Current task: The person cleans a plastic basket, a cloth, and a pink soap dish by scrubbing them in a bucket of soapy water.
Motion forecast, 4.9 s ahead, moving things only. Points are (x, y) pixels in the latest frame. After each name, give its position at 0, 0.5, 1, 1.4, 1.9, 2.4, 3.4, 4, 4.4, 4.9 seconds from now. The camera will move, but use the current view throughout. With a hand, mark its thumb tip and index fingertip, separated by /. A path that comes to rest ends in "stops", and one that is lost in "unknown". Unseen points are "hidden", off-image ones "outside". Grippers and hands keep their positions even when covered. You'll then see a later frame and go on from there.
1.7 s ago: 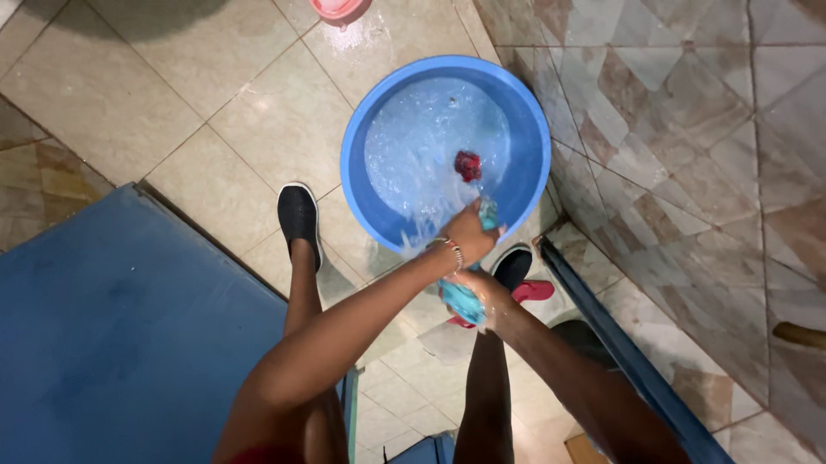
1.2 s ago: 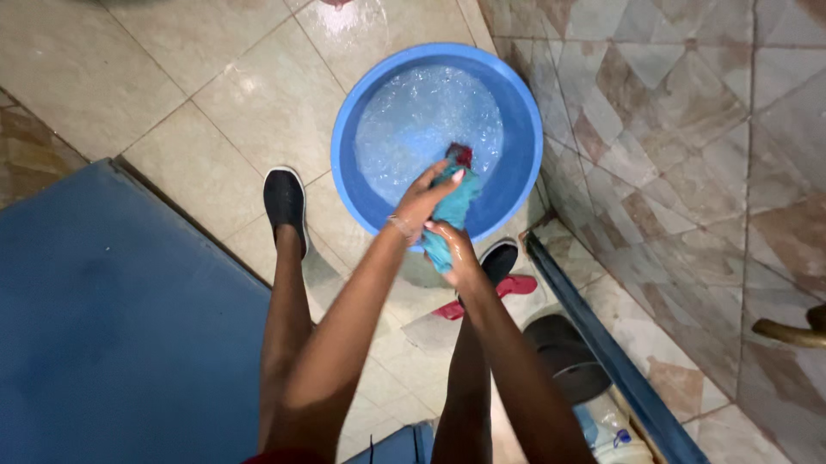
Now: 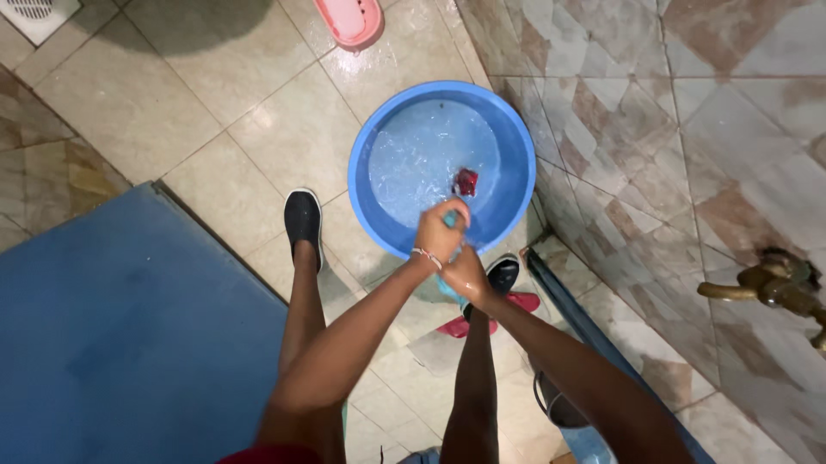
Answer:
teal cloth: (450, 264) (443, 232) (430, 234) (416, 236) (378, 95) outside hidden hidden hidden hidden
pink slotted soap dish: (350, 18) (350, 18) (350, 18) (350, 18) (350, 18) (350, 18) outside (334, 12) (362, 90) (347, 89)
pink soap bar: (346, 14) (346, 14) (346, 14) (346, 14) (346, 14) (346, 14) outside outside (356, 49) (393, 82)
left hand: (464, 225)/(468, 227) (414, 209)/(405, 203) (422, 203)/(421, 183) (379, 196)/(390, 210) (261, 121)/(285, 96) outside (336, 117)/(363, 113) (339, 113)/(318, 113) (379, 123)/(355, 118) (368, 123)/(330, 112)
right hand: (435, 265)/(436, 255) (450, 235)/(467, 220) (431, 246)/(436, 229) (416, 249)/(431, 234) (372, 137)/(399, 114) outside outside (394, 50)/(398, 36) (423, 94)/(402, 93) (429, 100)/(417, 102)

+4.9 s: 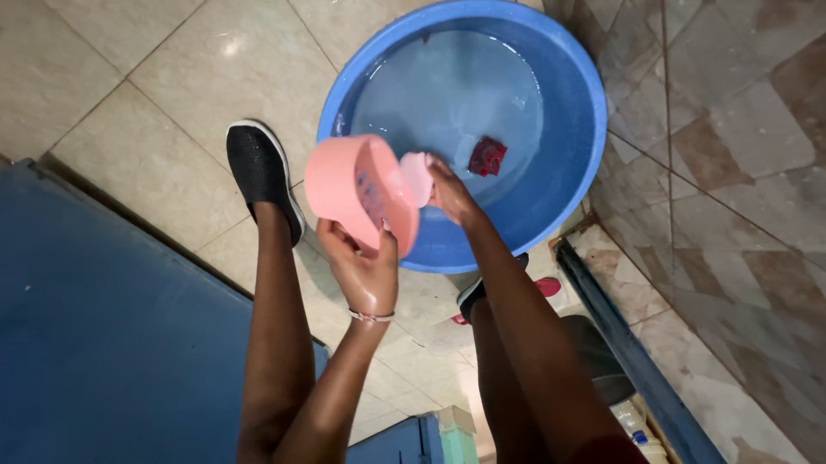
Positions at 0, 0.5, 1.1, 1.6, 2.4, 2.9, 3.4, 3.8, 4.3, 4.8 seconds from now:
pink slotted soap dish: (363, 193) (454, 99) (424, 97) (416, 273) (424, 284) (428, 275) (422, 277) (422, 289) (423, 279) (431, 309)
pink soap bar: (416, 179) (355, 257) stops
dark red scrubbing pad: (487, 156) (441, 194) (459, 212) (400, 353) (461, 311) (415, 366) (428, 388) (443, 320) (415, 441) (401, 383)
left hand: (383, 226)/(336, 212) (440, 117)/(429, 87) (411, 111)/(408, 100) (404, 281)/(403, 267) (420, 281)/(403, 288) (404, 271)/(401, 293) (398, 281)/(401, 288) (416, 288)/(406, 303) (400, 279)/(393, 288) (390, 270)/(384, 254)
right hand: (433, 159)/(418, 158) (438, 195)/(441, 176) (460, 197)/(455, 186) (418, 303)/(415, 286) (461, 276)/(457, 264) (431, 293)/(427, 281) (432, 326)/(422, 307) (444, 277)/(437, 271) (429, 364)/(416, 333) (459, 358)/(443, 289)

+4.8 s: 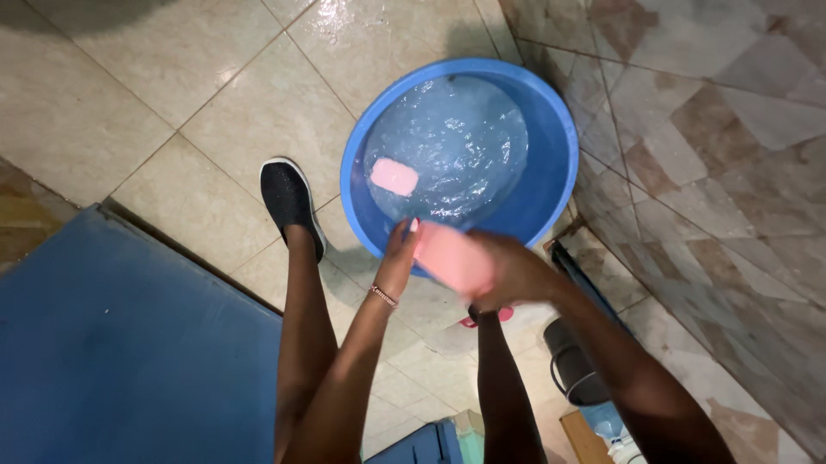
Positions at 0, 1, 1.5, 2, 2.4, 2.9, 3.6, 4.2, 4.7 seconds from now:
pink slotted soap dish: (453, 259) (419, 188) (446, 195) (456, 196) (467, 201) (445, 208) (447, 215) (457, 235) (422, 195)
dark red scrubbing pad: (441, 255) (430, 206) (459, 214) (438, 204) (441, 213) (449, 191) (434, 233) (492, 154) (526, 107)
left hand: (418, 225)/(413, 215) (398, 215)/(394, 203) (396, 205)/(405, 207) (407, 206)/(407, 216) (419, 215)/(418, 219) (411, 214)/(402, 214) (395, 205)/(412, 238) (407, 213)/(428, 218) (414, 212)/(406, 192)
right hand: (477, 288)/(464, 235) (416, 216)/(421, 202) (443, 216)/(444, 200) (474, 213)/(460, 201) (451, 241)/(435, 228) (470, 208)/(456, 183) (436, 286)/(428, 244) (495, 180)/(479, 182) (514, 97)/(529, 92)

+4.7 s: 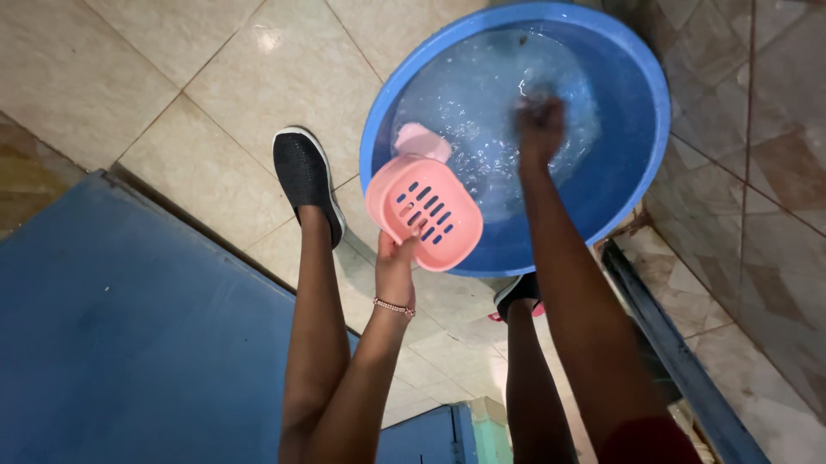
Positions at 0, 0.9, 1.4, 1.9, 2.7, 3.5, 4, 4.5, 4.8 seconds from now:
pink slotted soap dish: (425, 214) (438, 231) (450, 237) (397, 231) (434, 209) (443, 303) outside hidden hidden
dark red scrubbing pad: (537, 108) (423, 274) (443, 231) (525, 145) (417, 236) hidden hidden hidden hidden
left hand: (416, 233)/(407, 211) (412, 225)/(419, 222) (430, 232)/(430, 244) (404, 248)/(383, 223) (422, 236)/(414, 224) (450, 316)/(439, 300) outside unknown
right hand: (523, 98)/(540, 91) (430, 299)/(417, 284) (443, 255)/(435, 236) (546, 135)/(537, 132) (433, 230)/(429, 215) (460, 244)/(443, 210) (682, 330)/(579, 334) unknown

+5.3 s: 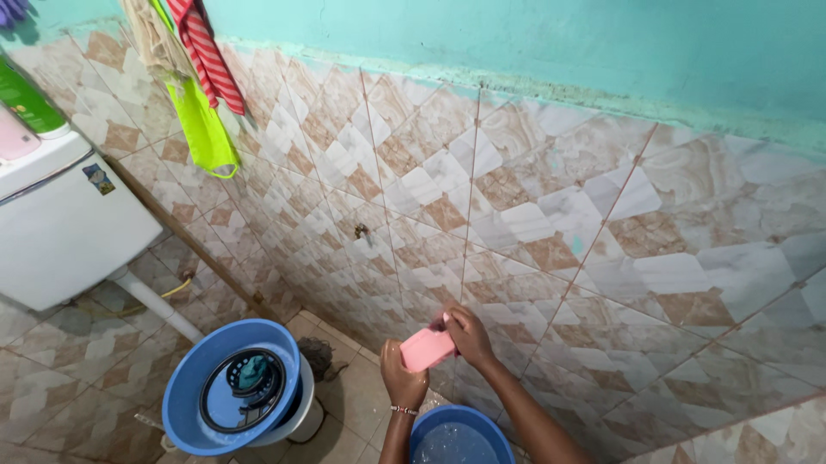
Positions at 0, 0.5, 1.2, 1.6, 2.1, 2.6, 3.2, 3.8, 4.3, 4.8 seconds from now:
pink slotted soap dish: (427, 347) (444, 354) (429, 354) (436, 343) (436, 340) (435, 348) (444, 356) (451, 358) (447, 360) (458, 363)
dark red scrubbing pad: hidden hidden hidden hidden hidden (454, 322) (436, 329) (448, 362) (451, 353) (454, 345)
left hand: (420, 355)/(407, 352) (438, 358)/(433, 338) (429, 349)/(427, 355) (443, 347)/(431, 349) (411, 328)/(420, 325) (422, 344)/(427, 337) (416, 341)/(433, 337) (436, 343)/(450, 352) (425, 336)/(441, 344) (427, 355)/(438, 349)
right hand: (444, 316)/(435, 316) (437, 312)/(439, 335) (428, 329)/(421, 321) (438, 329)/(433, 317) (470, 294)/(466, 313) (446, 302)/(441, 305) (442, 338)/(440, 325) (456, 360)/(448, 358) (454, 417)/(438, 373) (485, 341)/(467, 339)

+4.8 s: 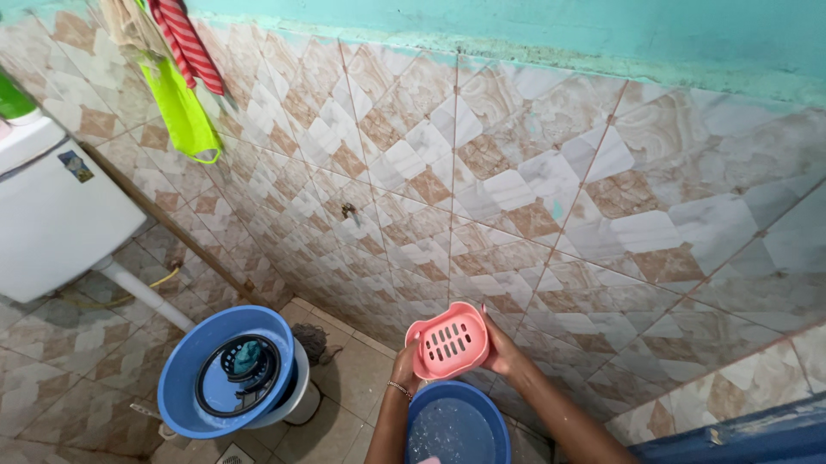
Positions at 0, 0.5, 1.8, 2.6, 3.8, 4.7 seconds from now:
pink slotted soap dish: (448, 342) (430, 330) (449, 346) (458, 360) (490, 370) (496, 370)
dark red scrubbing pad: (443, 324) (446, 316) (433, 352) (507, 341) (536, 341) (529, 371)
brass tap: (497, 347) (497, 347) (497, 347) hidden (525, 325) (544, 325)
left hand: (417, 335)/(428, 330) (411, 335)/(423, 345) (418, 340)/(426, 362) (468, 364)/(448, 351) (513, 350)/(513, 348) (519, 358)/(512, 349)
right hand: (474, 319)/(456, 318) (440, 307)/(437, 297) (447, 356)/(436, 356) (509, 330)/(502, 328) (522, 332)/(515, 333) (528, 347)/(525, 357)

